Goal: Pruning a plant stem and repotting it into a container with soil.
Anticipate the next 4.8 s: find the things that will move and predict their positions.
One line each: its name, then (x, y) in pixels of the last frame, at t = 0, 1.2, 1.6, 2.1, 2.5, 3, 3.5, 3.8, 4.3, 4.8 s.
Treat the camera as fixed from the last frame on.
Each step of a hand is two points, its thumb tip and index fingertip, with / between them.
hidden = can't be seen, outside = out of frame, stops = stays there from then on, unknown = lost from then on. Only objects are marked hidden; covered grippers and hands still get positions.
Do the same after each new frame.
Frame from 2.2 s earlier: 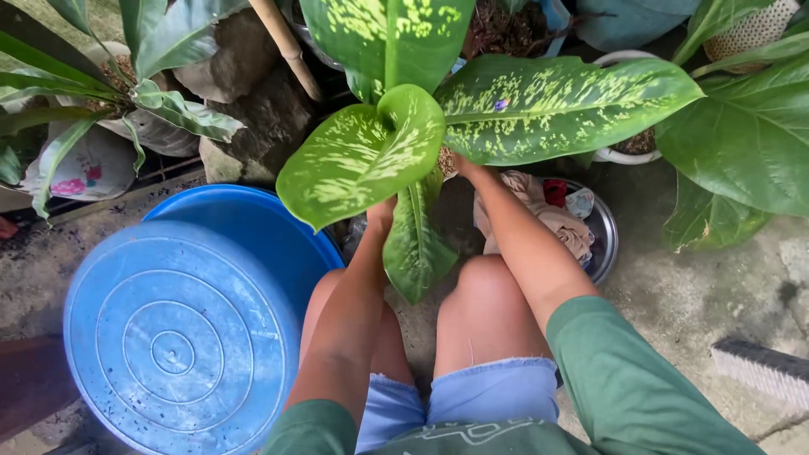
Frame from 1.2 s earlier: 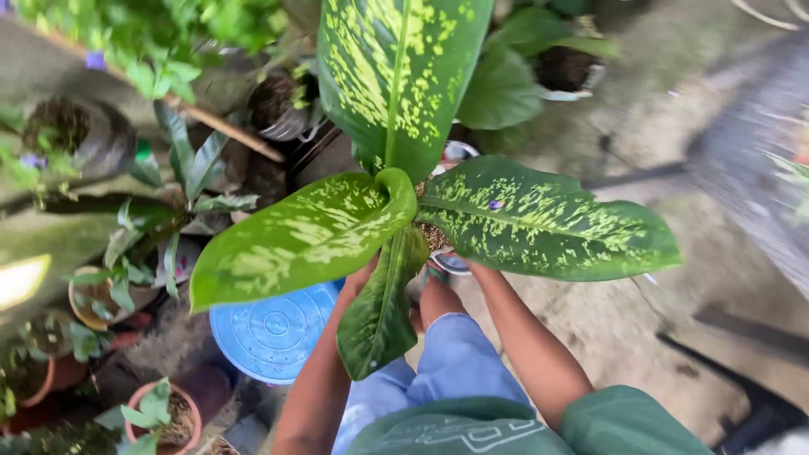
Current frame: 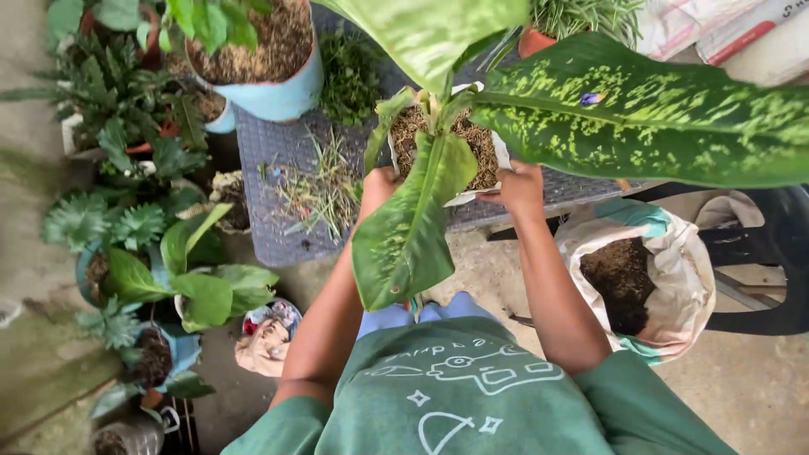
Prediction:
variegated plant in white square pot: (445, 147) (446, 128) stops
blue-handled scissors: hidden (683, 143) (683, 143) (671, 154) (617, 164) (530, 179) (408, 199) (355, 229) (363, 181) (375, 157)
small variegated leaf with stalk: (382, 126) hidden hidden hidden hidden hidden (388, 138) (388, 138) (391, 113) (387, 139)
tiny purple flower: (592, 99) (646, 84) (646, 84) (646, 84) (646, 84) (646, 84) (646, 84) (646, 84) hidden hidden
left hand: (416, 176)/(410, 191) (589, 181)/(591, 171) (605, 186)/(604, 174) (564, 206)/(561, 196) (560, 208)/(563, 213) (512, 208)/(518, 210) (387, 211)/(399, 210) (347, 187)/(357, 181) (370, 146)/(366, 128) (381, 87)/(387, 81)
right hand: (495, 170)/(490, 162) (615, 189)/(608, 175) (613, 176)/(613, 168) (625, 170)/(631, 168) (618, 161)/(616, 157) (582, 166)/(575, 159) (460, 245)/(450, 238) (392, 243)/(379, 245) (383, 225)/(381, 212) (384, 201)/(396, 198)

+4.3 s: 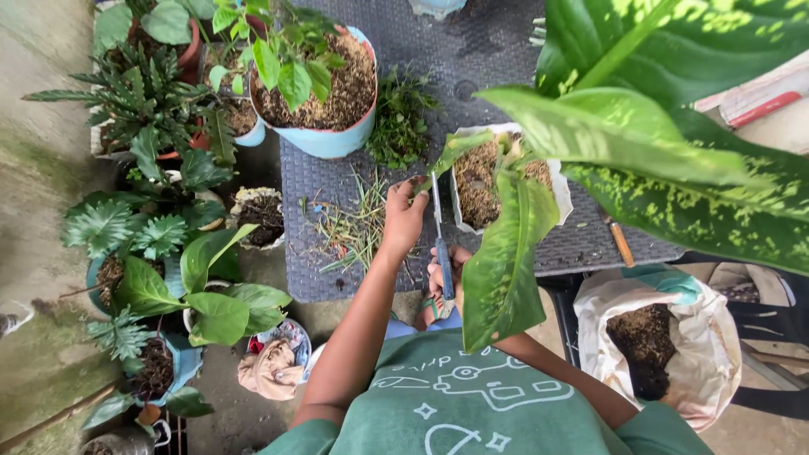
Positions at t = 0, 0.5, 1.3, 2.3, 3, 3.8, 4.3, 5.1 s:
variegated plant in white square pot: (506, 179) (506, 179) (506, 179) (506, 179) (506, 179) (506, 179) (506, 179) (470, 178)
blue-handled scissors: (440, 238) (449, 218) (485, 252) (472, 252) (482, 245) (450, 248) (460, 247) (542, 198)
small variegated leaf with stalk: (442, 164) (435, 188) (441, 243) (320, 246) stops
short green stem piece: hidden hidden hidden (471, 189) (445, 192) (418, 169) hidden hidden
left hand: (423, 194)/(421, 177) (438, 143)/(443, 137) (442, 193)/(433, 189) (462, 197)/(453, 205) (453, 201)/(441, 202) (421, 178)/(417, 175) (432, 173)/(423, 171) (463, 225)/(453, 225)
right hand: (432, 270)/(430, 257) (432, 246)/(442, 244) (491, 272)/(504, 262) (477, 270)/(459, 271) (483, 256)/(473, 269) (444, 259)/(445, 271) (444, 256)/(447, 255) (523, 204)/(523, 213)

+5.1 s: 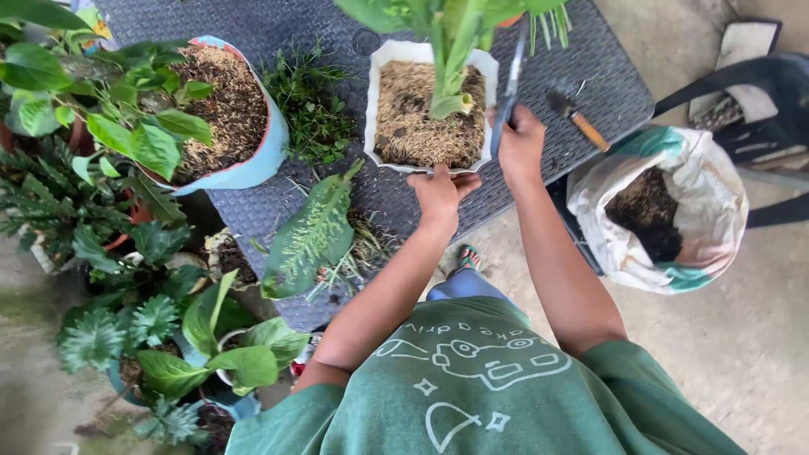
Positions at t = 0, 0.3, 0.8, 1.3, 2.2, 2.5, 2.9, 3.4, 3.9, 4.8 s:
variegated plant in white square pot: (431, 110) (442, 115) (495, 132) (495, 132) (495, 132) (495, 132) (449, 124) (413, 143) stops
blue-handled scissors: (509, 95) (512, 113) (563, 157) (586, 161) (567, 141) stops
small wooden-handled trowel: (576, 119) (576, 119) (576, 119) (576, 119) (569, 115) (520, 150) (431, 150) (412, 154) (400, 170) (400, 170)
left hand: (443, 163)/(434, 168) (458, 153)/(457, 156) (527, 183)/(537, 198) (558, 192)/(568, 201) (544, 179)/(530, 195) (495, 194)/(479, 196) (424, 183)/(413, 201) (400, 165)/(397, 168) (355, 98)/(360, 86) (345, 182)/(355, 177)
right hand: (492, 112)/(496, 120) (496, 133)/(502, 139) (554, 173)/(560, 173) (582, 176)/(592, 161) (569, 131)/(566, 121) (530, 162)/(518, 141) (450, 167)/(431, 155) (431, 157)/(427, 147) (401, 104)/(395, 82) (384, 230)/(379, 224)

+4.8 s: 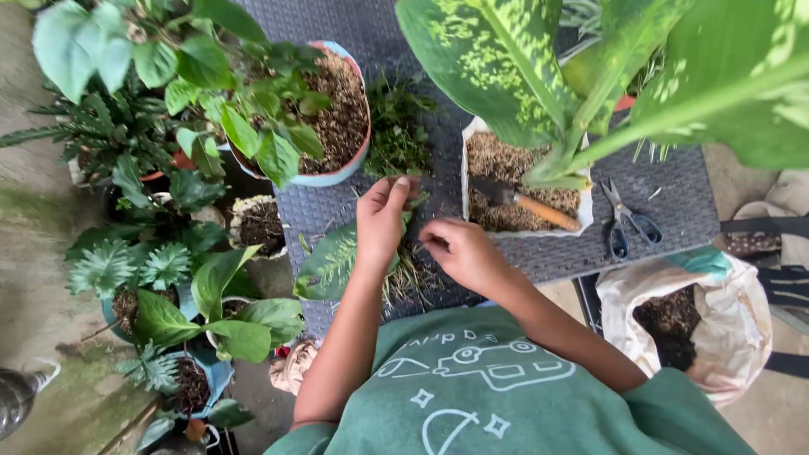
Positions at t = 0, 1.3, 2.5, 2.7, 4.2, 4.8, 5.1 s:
variegated plant in white square pot: (526, 179) (484, 164) (474, 150) (504, 176) stops
small wooden-handled trowel: (522, 202) (515, 212) (571, 205) stops
left hand: (406, 184)/(416, 182) (470, 210)/(465, 164) (415, 158)/(398, 142) (461, 169)/(450, 157) (587, 158)/(547, 125) (562, 142)/(561, 159) (554, 151)/(558, 162)
right hand: (429, 243)/(426, 235) (515, 213)/(510, 200) (496, 206)/(496, 191) (503, 207)/(501, 194) (608, 107)/(602, 112) (647, 111)/(641, 116) (657, 135)/(650, 144)

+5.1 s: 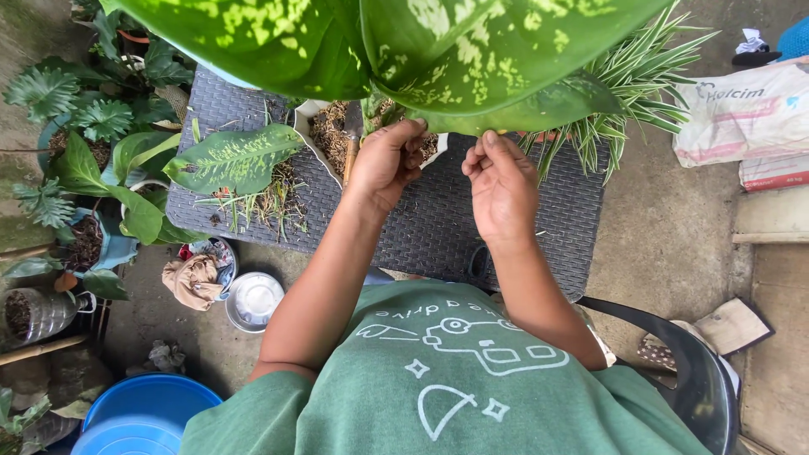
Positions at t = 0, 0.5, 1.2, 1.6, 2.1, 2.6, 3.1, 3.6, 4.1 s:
variegated plant in white square pot: (367, 133) (367, 133) (383, 112) (364, 126) (337, 104) stops
small wooden-handled trowel: (351, 145) (351, 145) (314, 120) (320, 123) (303, 159) (313, 154) (315, 161) (323, 160) (319, 146)
left hand: (417, 123)/(418, 135) (407, 133)/(405, 153) (315, 98)/(308, 97) (316, 146)/(309, 151) (314, 110)/(318, 92) (340, 138)/(345, 100) (340, 135)/(344, 94) (338, 148)/(349, 96) (340, 99)/(351, 74)
right hand: (495, 137)/(487, 143) (472, 159)/(467, 161) (332, 169)/(340, 148) (355, 165)/(369, 152) (338, 176)/(352, 187) (334, 165)/(343, 174) (332, 163)/(346, 169) (331, 164)/(344, 171) (327, 156)/(337, 154)

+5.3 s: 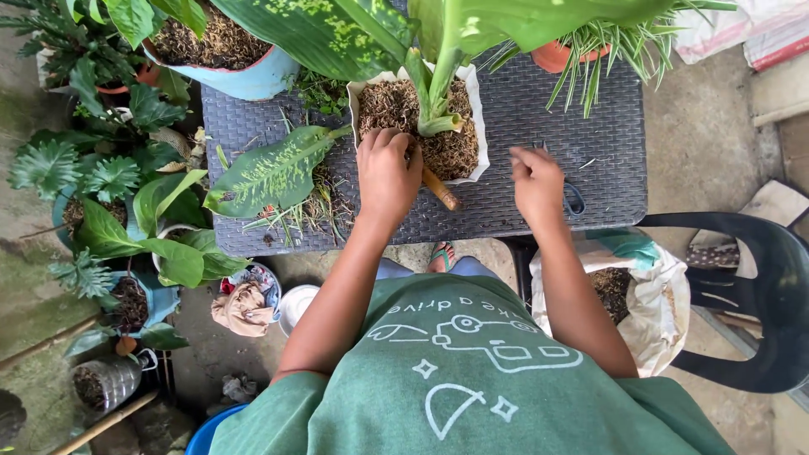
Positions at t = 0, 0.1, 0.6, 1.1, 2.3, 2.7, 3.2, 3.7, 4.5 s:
small wooden-handled trowel: (432, 185) (432, 185) (417, 171) (409, 176) (398, 141) (391, 162) (419, 177) (412, 177) (400, 162)
left hand: (417, 148)/(408, 141) (416, 147)/(406, 144) (408, 107)/(402, 98) (423, 108)/(419, 83) (371, 115)/(367, 116) (322, 162)/(311, 149) (381, 140)/(397, 104) (401, 151)/(400, 109) (405, 141)/(402, 108)
right hand: (514, 158)/(511, 146) (506, 156)/(505, 147) (422, 192)/(426, 162) (407, 188)/(415, 171) (404, 170)/(400, 144) (401, 176)/(395, 161) (434, 193)/(420, 182) (418, 184)/(407, 175) (403, 175)/(399, 161)

